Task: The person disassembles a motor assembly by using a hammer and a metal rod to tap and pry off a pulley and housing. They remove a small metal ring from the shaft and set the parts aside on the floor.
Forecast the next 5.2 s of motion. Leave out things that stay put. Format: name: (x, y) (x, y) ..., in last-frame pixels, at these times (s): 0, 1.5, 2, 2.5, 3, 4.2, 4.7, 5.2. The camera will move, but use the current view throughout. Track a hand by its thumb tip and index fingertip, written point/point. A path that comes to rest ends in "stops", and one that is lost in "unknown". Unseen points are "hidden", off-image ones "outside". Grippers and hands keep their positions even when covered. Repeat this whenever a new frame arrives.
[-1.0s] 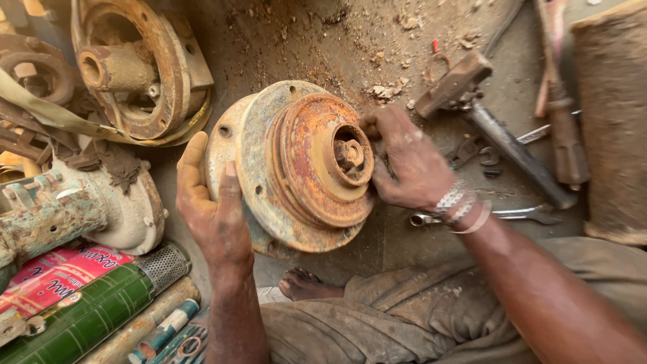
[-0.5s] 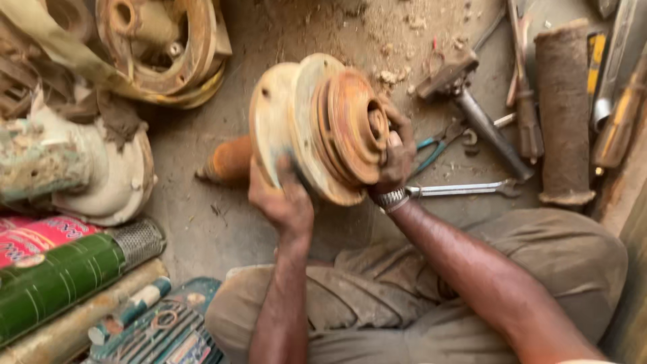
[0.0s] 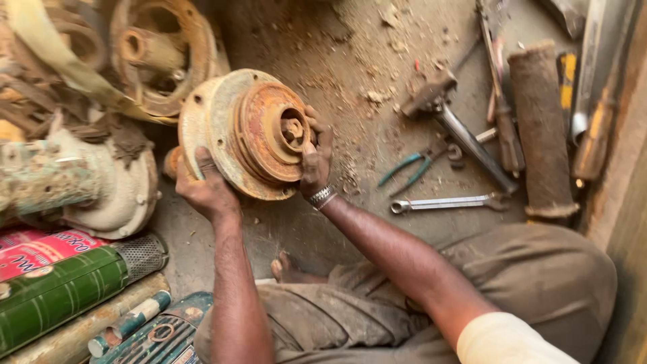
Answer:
rusty motor rotor assembly with pulley and housing: (246, 134) (225, 134) (232, 134) stops
metal-handled hammer: (452, 121) (452, 121) (452, 121) (452, 121) (452, 121) (448, 93) (453, 94) (461, 94)
yellow and black metal rod (chisel): (567, 81) (567, 81) (567, 81) (593, 36) outside (286, 66) (298, 82) (281, 96)
left hand: (200, 148)/(199, 145) (304, 152)/(263, 125) (338, 191)/(325, 167) (371, 205)/(363, 179) (387, 202)/(381, 176) (326, 47)/(335, 8) (346, 72)/(355, 26) (341, 89)/(358, 35)
right hand: (311, 150)/(309, 117) (415, 167)/(412, 136) (454, 116)/(485, 71) (587, 1)/(609, 3) outside (440, 119)/(451, 105) (437, 112)/(446, 106) (444, 110)/(451, 104)

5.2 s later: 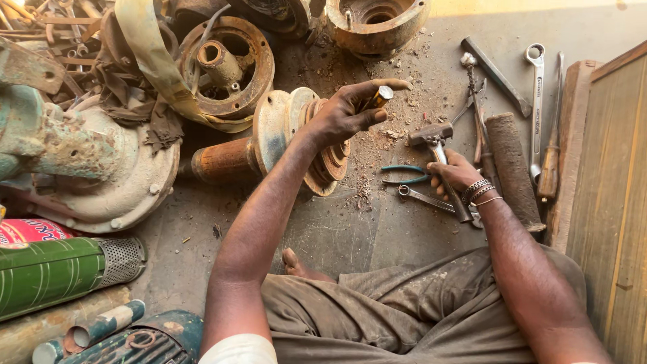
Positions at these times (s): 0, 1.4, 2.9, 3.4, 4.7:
metal-handled hammer: (441, 158) (489, 120) (476, 116) (464, 83) (432, 113)
left hand: (388, 118)/(403, 87) (388, 110)/(384, 107) (386, 110)/(386, 106) (398, 115)/(398, 111) (397, 118)/(400, 110)
right hand: (431, 165)/(435, 163) (470, 127)/(464, 108) (457, 133)/(457, 101) (427, 111)/(430, 84) (401, 127)/(401, 89)

